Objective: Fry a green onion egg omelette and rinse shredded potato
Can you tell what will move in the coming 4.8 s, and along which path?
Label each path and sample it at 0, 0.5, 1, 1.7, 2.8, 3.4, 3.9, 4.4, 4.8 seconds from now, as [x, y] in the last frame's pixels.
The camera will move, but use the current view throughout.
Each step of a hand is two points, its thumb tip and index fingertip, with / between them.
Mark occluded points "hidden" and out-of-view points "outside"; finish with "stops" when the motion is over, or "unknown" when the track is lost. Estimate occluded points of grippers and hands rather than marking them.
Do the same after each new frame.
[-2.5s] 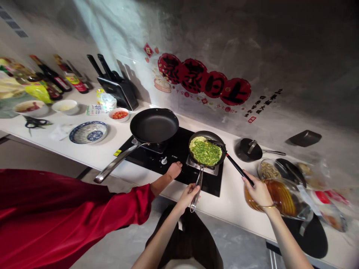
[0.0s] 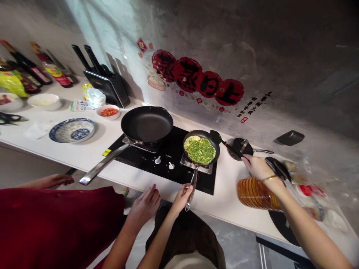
black spatula: [231, 149] [227, 167] [223, 169] [227, 169] [228, 142] [225, 139] [215, 139] [220, 139] [211, 140]
right hand: [243, 158]/[242, 158] [240, 187]/[237, 194] [234, 191]/[230, 186] [241, 197]/[238, 191] [231, 133]/[235, 135] [219, 132]/[226, 139] [208, 126]/[215, 134] [218, 124]/[222, 132] [210, 121]/[216, 132]

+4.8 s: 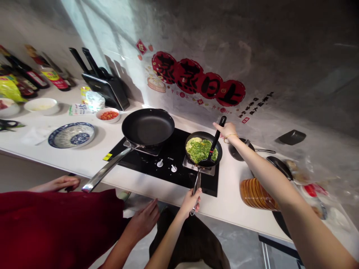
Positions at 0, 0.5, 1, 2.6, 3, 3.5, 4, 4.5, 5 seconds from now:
black spatula: [215, 142] [214, 142] [215, 143] hidden [233, 144] [225, 136] [212, 132] [211, 142] [216, 141]
left hand: [159, 213]/[154, 213] [142, 204]/[142, 211] [155, 205]/[159, 217] [201, 186]/[196, 191] stops

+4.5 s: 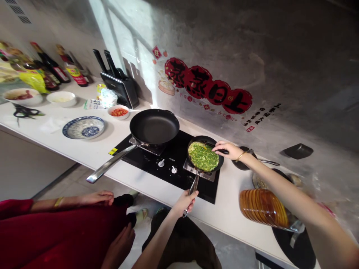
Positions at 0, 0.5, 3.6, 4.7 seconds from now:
black spatula: [214, 147] [218, 147] [236, 145] [240, 150]
right hand: [216, 153]/[212, 152] [222, 151]/[219, 147] [243, 136]/[245, 132] [255, 144]/[255, 142]

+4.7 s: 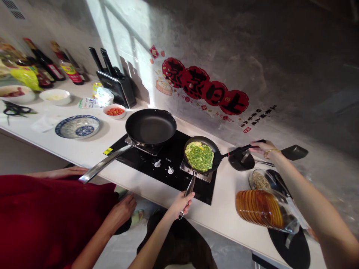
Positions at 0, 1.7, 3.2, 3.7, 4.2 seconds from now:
black spatula: [237, 151] [211, 137] [227, 145] [235, 153] [231, 155]
right hand: [251, 144]/[251, 143] [216, 134]/[214, 134] [231, 138]/[231, 138] [244, 144]/[245, 145] [236, 149]/[238, 148]

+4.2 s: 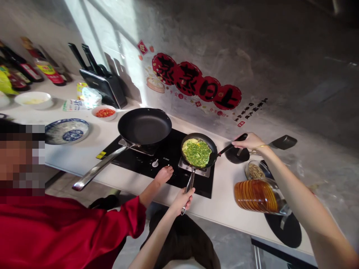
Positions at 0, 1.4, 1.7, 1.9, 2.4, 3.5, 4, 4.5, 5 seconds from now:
small frying pan with green onion omelette: [198, 152] [198, 151] [198, 151] [198, 151] [198, 151] [199, 151] [198, 152] [199, 151] [204, 144]
black spatula: [227, 149] [223, 162] [220, 157] [218, 162] [214, 151] [205, 139] [208, 136] [224, 144] [238, 158]
right hand: [232, 143]/[233, 141] [229, 158]/[233, 162] [224, 150]/[229, 156] [223, 155]/[228, 163] [220, 139]/[223, 147] [215, 123]/[216, 131] [217, 130]/[218, 130] [237, 146]/[235, 146] [258, 170]/[257, 169]

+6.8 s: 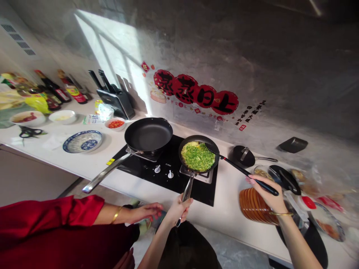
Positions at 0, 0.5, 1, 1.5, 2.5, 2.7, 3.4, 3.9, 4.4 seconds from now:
black spatula: [240, 168] [237, 168] [241, 165] [241, 165] [224, 143] [228, 143] stops
left hand: [194, 197]/[188, 199] [197, 196]/[189, 198] [198, 199]/[192, 201] [197, 197]/[190, 200] [200, 199]/[194, 201] [199, 200]/[193, 202] [190, 205]/[186, 205] [184, 207]/[181, 206] [187, 202]/[182, 202]
right hand: [252, 183]/[249, 178] [251, 183]/[249, 178] [254, 173]/[252, 170] [256, 171]/[253, 169] [226, 139]/[224, 139] [230, 138]/[228, 137] [242, 139]/[238, 135] stops

